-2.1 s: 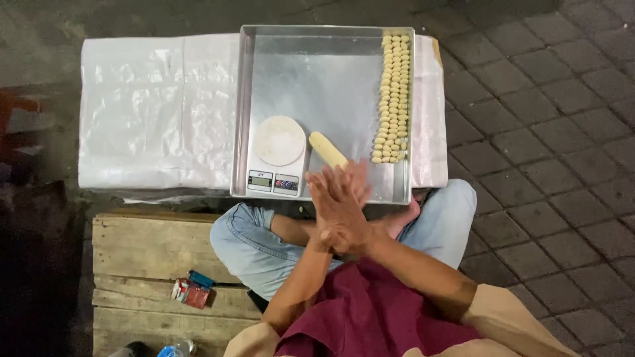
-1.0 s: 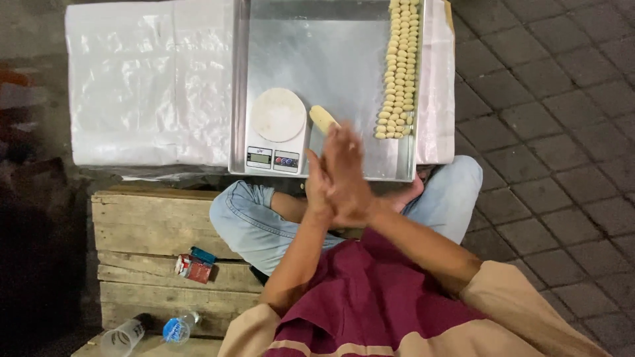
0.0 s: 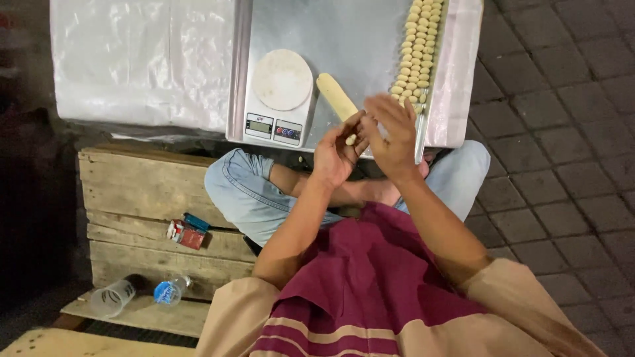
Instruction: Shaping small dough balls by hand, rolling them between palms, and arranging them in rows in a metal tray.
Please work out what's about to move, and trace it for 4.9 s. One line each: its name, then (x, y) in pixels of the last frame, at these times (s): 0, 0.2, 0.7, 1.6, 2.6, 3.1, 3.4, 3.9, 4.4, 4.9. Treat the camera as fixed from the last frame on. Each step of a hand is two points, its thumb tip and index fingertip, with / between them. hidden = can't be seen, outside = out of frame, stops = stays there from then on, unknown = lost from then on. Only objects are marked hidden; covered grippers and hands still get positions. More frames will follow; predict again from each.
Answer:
small dough ball: (350, 140) (350, 140) (355, 138) (358, 145) (355, 152) hidden hidden hidden (357, 152) (419, 109)
left hand: (342, 127)/(360, 112) (337, 133)/(352, 109) (356, 144)/(352, 135) (356, 148)/(354, 142) (352, 151)/(352, 148) (375, 165)/(367, 144) (356, 140)/(363, 138) (363, 150)/(360, 119) (359, 154)/(350, 114) (333, 150)/(333, 132)
right hand: (362, 118)/(364, 101) (343, 150)/(352, 129) (361, 139)/(362, 135) (363, 149)/(364, 145) (356, 156)/(359, 148) (358, 153)/(352, 105) (377, 155)/(375, 98) (377, 133)/(390, 84) (355, 159)/(352, 145) (418, 105)/(423, 104)

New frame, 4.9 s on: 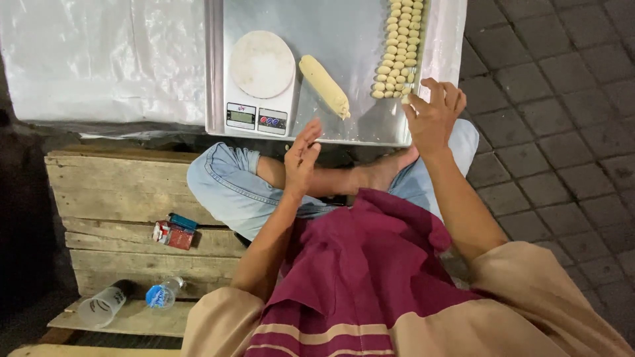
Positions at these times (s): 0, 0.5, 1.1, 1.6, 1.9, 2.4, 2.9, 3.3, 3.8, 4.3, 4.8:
long yellow dough log: (324, 86) (324, 86) (324, 86) (321, 90) (319, 90) (317, 95) (317, 98) (325, 98) (326, 100) (323, 101) (330, 102)
small dough ball: hidden hidden hidden hidden hidden hidden hidden hidden (303, 113) (266, 82) (319, 129)
left hand: (319, 145)/(318, 126) (320, 146)/(322, 132) (328, 146)/(332, 135) (326, 147)/(331, 139) (326, 147)/(332, 138) (327, 147)/(332, 139) (326, 148)/(330, 140) (334, 149)/(330, 136) (305, 118)/(302, 107) (272, 84)/(265, 71) (319, 133)/(316, 127)
right hand: (403, 97)/(409, 95) (406, 95)/(407, 97) (331, 125)/(351, 108) (343, 119)/(345, 110) (347, 120)/(347, 108) (343, 123)/(345, 117) (346, 129)/(340, 124) (346, 139)/(346, 125) (341, 130)/(346, 116) (339, 134)/(343, 126) (338, 128)/(348, 128)

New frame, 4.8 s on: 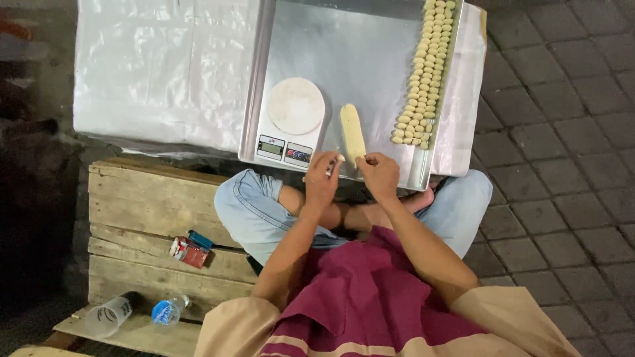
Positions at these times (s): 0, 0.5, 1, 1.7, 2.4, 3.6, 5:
small dough ball: (340, 158) (345, 159) (350, 163) (349, 164) (360, 193) (355, 173) hidden
left hand: (340, 161)/(338, 155) (344, 161)/(343, 156) (349, 170)/(348, 161) (351, 169)/(349, 157) (358, 201)/(357, 185) (354, 174)/(351, 172) (347, 167)/(374, 166)
right hand: (358, 158)/(366, 159) (361, 167)/(363, 163) (355, 167)/(351, 165) (352, 166)/(356, 162) (364, 189)/(363, 187) (358, 177)/(358, 174) (350, 191)/(353, 132)

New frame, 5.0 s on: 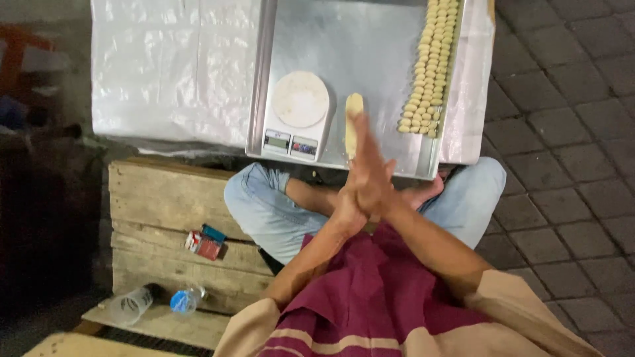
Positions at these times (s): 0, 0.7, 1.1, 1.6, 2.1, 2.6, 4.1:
small dough ball: hidden hidden hidden hidden hidden (353, 176) (396, 138)
left hand: (349, 164)/(377, 162) (329, 168)/(373, 163) (359, 179)/(378, 167) (328, 175)/(351, 154) (351, 167)/(365, 149) (333, 152)/(358, 161) (327, 169)/(330, 157)
right hand: (351, 187)/(351, 128) (363, 203)/(371, 132) (350, 216)/(360, 136) (365, 204)/(365, 135) (353, 191)/(364, 140) (351, 178)/(353, 162) (356, 152)/(368, 140)

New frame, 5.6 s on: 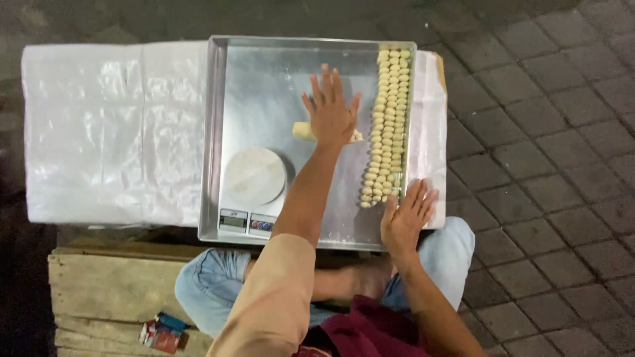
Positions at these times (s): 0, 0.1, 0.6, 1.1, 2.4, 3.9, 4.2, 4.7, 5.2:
long yellow dough log: (327, 133) (326, 134) (316, 174) (319, 139) (323, 144) (317, 131) (323, 150) (325, 162) (324, 144)
left hand: (361, 97)/(335, 74) (358, 91)/(331, 69) (356, 183)/(325, 153) (351, 119)/(330, 92) (358, 132)/(334, 105) (341, 92)/(322, 70) (350, 136)/(341, 115) (355, 163)/(350, 145) (353, 124)/(340, 104)
right hand: (388, 197)/(417, 182) (387, 195)/(415, 181) (384, 198)/(410, 182) (390, 195)/(407, 175) stops

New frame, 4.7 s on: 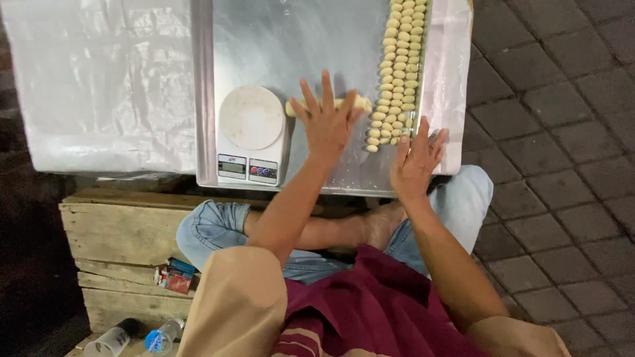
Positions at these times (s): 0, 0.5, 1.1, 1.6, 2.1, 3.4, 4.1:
long yellow dough log: (328, 106) (330, 87) (322, 120) (316, 137) (321, 127) (321, 134) (326, 133)
small dough piece: hidden hidden hidden (347, 160) (336, 186) hidden (347, 175)
left hand: (362, 107)/(356, 86) (362, 63)/(348, 38) (343, 143)/(348, 128) (345, 166)/(345, 151) (348, 158)/(354, 151) (296, 143)/(297, 140) (340, 177)/(342, 170)
right hand: (403, 138)/(423, 117) (404, 136)/(423, 116) (369, 157)/(384, 135) (346, 165)/(354, 154) (337, 181)/(340, 180) (349, 169)/(350, 159) (353, 173)/(352, 170)

